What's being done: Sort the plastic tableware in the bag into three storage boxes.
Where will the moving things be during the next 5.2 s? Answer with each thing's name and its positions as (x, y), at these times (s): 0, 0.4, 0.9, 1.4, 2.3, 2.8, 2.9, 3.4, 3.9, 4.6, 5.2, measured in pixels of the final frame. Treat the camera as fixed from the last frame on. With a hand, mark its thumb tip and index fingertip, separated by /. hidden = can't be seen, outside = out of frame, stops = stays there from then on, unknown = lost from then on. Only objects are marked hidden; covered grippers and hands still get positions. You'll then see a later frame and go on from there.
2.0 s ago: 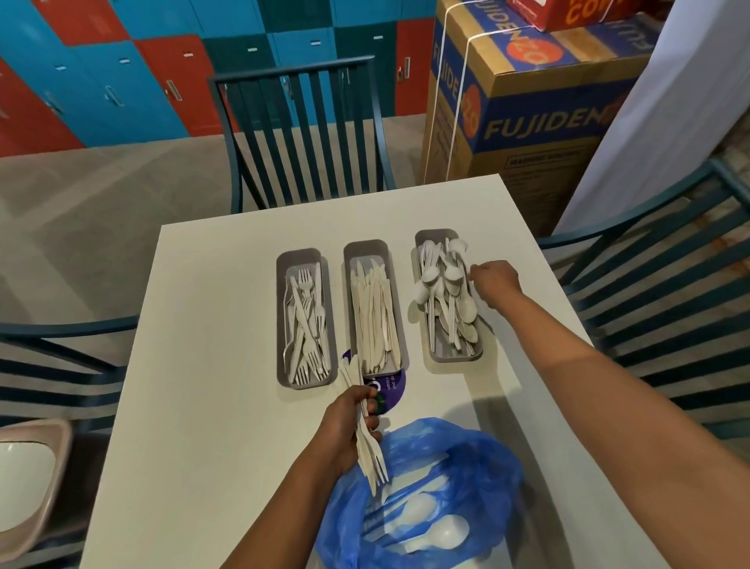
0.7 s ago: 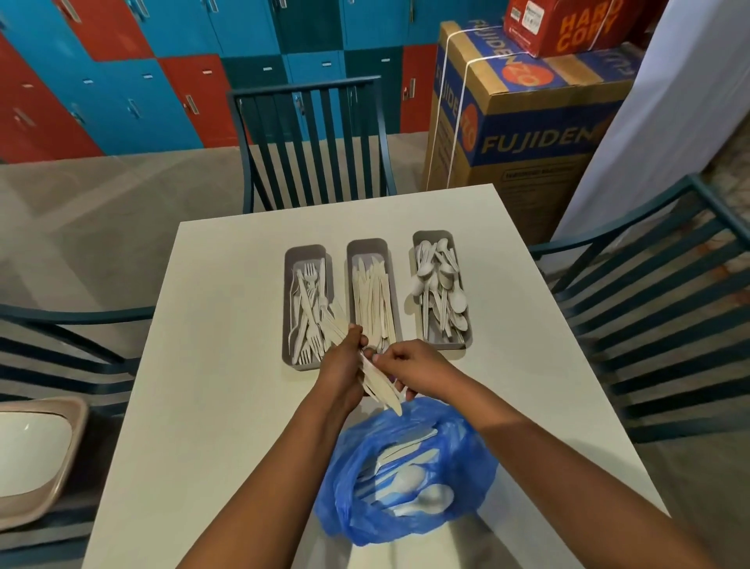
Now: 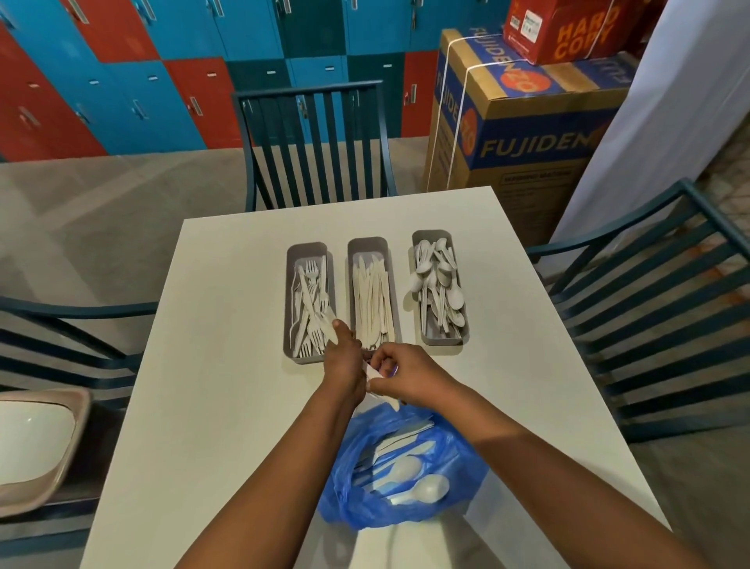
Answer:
bunch of white plastic forks and knives: (357, 361) (360, 368) (338, 365) (337, 370) (299, 350) (293, 348) (292, 351) (286, 352) (317, 356) (328, 355) (308, 357)
white plastic knife: hidden (372, 365) (394, 319) (376, 307) hidden hidden hidden hidden hidden hidden hidden
white plastic fork: hidden hidden hidden hidden (345, 370) (337, 328) (327, 327) hidden hidden hidden hidden
white plastic knife: hidden hidden hidden hidden hidden hidden (305, 351) (299, 337) (369, 319) hidden hidden
white plastic fork: hidden hidden hidden hidden hidden hidden hidden hidden hidden (334, 346) (340, 322)
left hand: (335, 319)/(353, 339) (341, 318)/(369, 334) (328, 332)/(329, 336) (334, 343)/(334, 342) (290, 331)/(292, 323) (289, 327)/(299, 325) (293, 329)/(304, 328) (295, 333)/(296, 330) (314, 339)/(318, 333) (326, 330)/(334, 323) (305, 347)/(311, 336)
right hand: (365, 386)/(371, 370) (381, 363)/(377, 365) (420, 336)/(404, 325) (377, 315)/(375, 305) (364, 379)/(359, 379) (345, 336)/(343, 335) (332, 327)/(331, 328) (303, 347)/(308, 352) (372, 324)/(376, 335) (339, 356)/(343, 359) (348, 334)/(348, 336)

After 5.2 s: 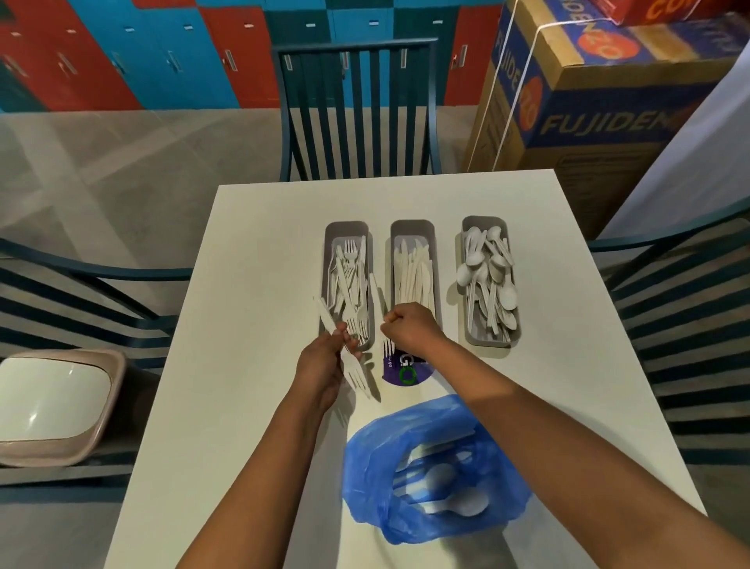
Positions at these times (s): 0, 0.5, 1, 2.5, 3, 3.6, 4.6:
blue plastic bag: (434, 472) (434, 472) (434, 472) (434, 472) (440, 473) (434, 452) (433, 457)
bunch of white plastic forks and knives: (346, 348) (331, 346) (346, 338) (343, 302) hidden hidden hidden
white plastic fork: (381, 314) (344, 304) hidden hidden hidden hidden hidden
left hand: (342, 337)/(350, 327) (323, 333)/(334, 324) (342, 321)/(356, 317) (343, 307)/(334, 296) (439, 483)/(448, 470) (429, 485)/(416, 440) (450, 487)/(454, 455)
right hand: (389, 327)/(390, 331) (341, 324)/(345, 337) (357, 352)/(361, 357) (427, 343)/(434, 351) (456, 449)/(454, 461) (467, 494)/(464, 419) (477, 478)/(471, 447)

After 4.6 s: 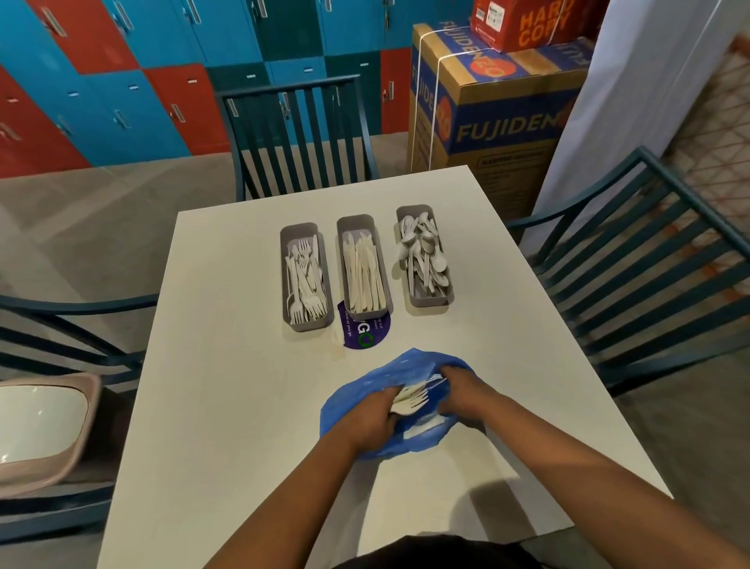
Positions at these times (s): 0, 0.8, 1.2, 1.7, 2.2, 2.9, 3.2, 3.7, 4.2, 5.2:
blue plastic bag: (398, 405) (413, 415) stops
bunch of white plastic forks and knives: (407, 400) (382, 360) (375, 348) (361, 339) (334, 307) (317, 302) (317, 298) (300, 307) (284, 308) (286, 325)
pair of white plastic knives: hidden hidden (388, 317) (394, 311) (392, 301) (364, 261) hidden hidden hidden hidden
left hand: (406, 407)/(409, 387) (399, 334)/(407, 341) (386, 321)/(396, 326) (367, 312)/(382, 313) (336, 287)/(344, 288) (322, 285)/(329, 284) (324, 278)/(330, 277) (308, 284)/(317, 287) (292, 291)/(296, 288) (288, 313)/(291, 311)
right hand: (433, 407)/(427, 387) (423, 350)/(422, 361) (386, 308)/(389, 320) (396, 280)/(395, 292) (390, 290)/(384, 295) (358, 249)/(367, 252) (321, 270)/(327, 280) (329, 256)/(335, 264) (316, 275)/(310, 275) (310, 264)/(316, 267)

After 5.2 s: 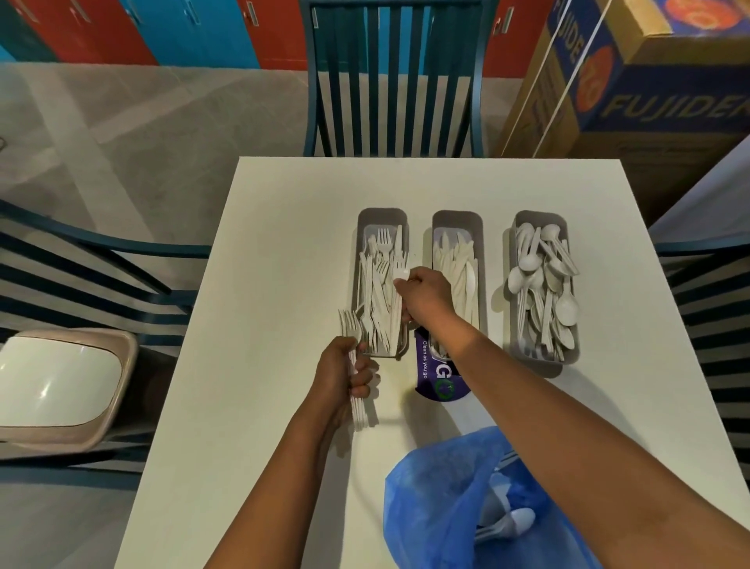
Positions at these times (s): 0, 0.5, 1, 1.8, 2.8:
bunch of white plastic forks and knives: (354, 366) (355, 346) (351, 334) (352, 332) (374, 295)
white plastic fork: hidden (359, 332) (376, 312) hidden hidden
white plastic knife: hidden hidden hidden (363, 338) (467, 304)
left hand: (358, 346)/(364, 351) (359, 326)/(371, 327) (355, 308)/(375, 308) (356, 318)/(370, 317) (365, 306)/(370, 304)
right hand: (395, 280)/(405, 291) (363, 319)/(376, 337) (375, 337)/(386, 347) (363, 354)/(374, 369) (469, 310)/(472, 329)

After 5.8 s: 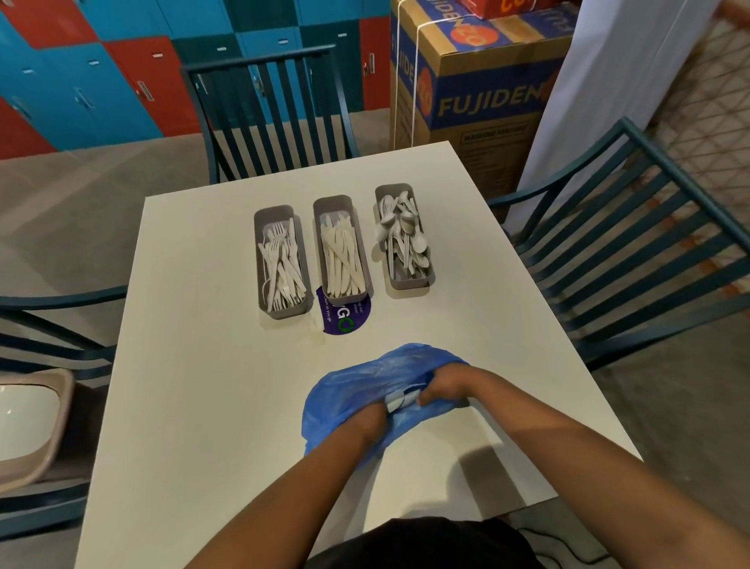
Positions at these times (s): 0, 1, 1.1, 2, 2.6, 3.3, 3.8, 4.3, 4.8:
blue plastic bag: (381, 394) (381, 392) (382, 391) (401, 385) (411, 404) stops
bunch of white plastic spoons and forks: (398, 400) (384, 387) (384, 385) (355, 330) (359, 326) (352, 289) (349, 294) (350, 302) (348, 304)
white plastic spoon: hidden hidden hidden (363, 311) (367, 301) (414, 251) (402, 241) (403, 246) (402, 250)
left hand: (399, 400)/(398, 409) (382, 398)/(381, 375) (383, 390)/(385, 372) (365, 309)/(375, 314) (368, 296)/(381, 304) (352, 277)/(361, 270) (360, 282)/(365, 286) (358, 291)/(366, 289) (355, 294)/(363, 292)
right hand: (419, 401)/(418, 380) (420, 371)/(418, 363) (420, 368)/(416, 363) (415, 366)/(413, 365) (363, 330)/(378, 332) (415, 269)/(425, 278) (407, 258)/(417, 260) stops

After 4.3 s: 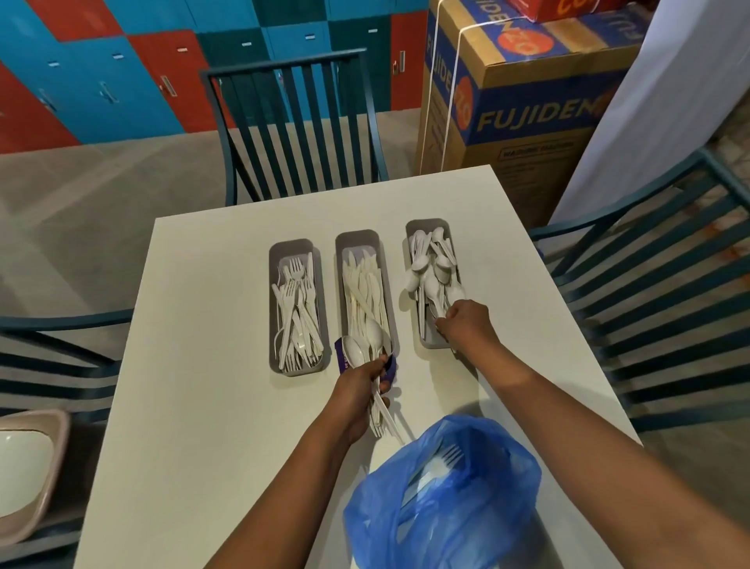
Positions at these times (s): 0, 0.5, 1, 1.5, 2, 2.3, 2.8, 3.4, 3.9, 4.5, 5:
bunch of white plastic spoons and forks: (374, 378) (371, 382) (370, 385) (374, 384) (384, 395) (378, 398) (373, 398) (369, 401) (368, 402) (381, 393) (381, 396)
white plastic spoon: hidden hidden hidden hidden (403, 359) (450, 333) (446, 318) (436, 310) (434, 309) (439, 315) (439, 315)
left hand: (384, 363)/(394, 364) (381, 368)/(390, 368) (380, 370)/(389, 368) (386, 366)/(394, 368) (404, 369)/(407, 366) (392, 374)/(404, 379) (386, 376)/(396, 380) (384, 382)/(387, 383) (382, 381)/(387, 384) (390, 366)/(406, 377) (390, 368)/(404, 375)
right hand: (440, 321)/(448, 326) (442, 323)/(447, 325) (435, 330)/(447, 330) (428, 328)/(436, 336) (392, 359)/(394, 370) (447, 321)/(437, 331) (458, 316)/(454, 311) (445, 314)/(443, 303) (441, 308)/(445, 301) (374, 349)/(383, 361) (386, 349)/(394, 355)

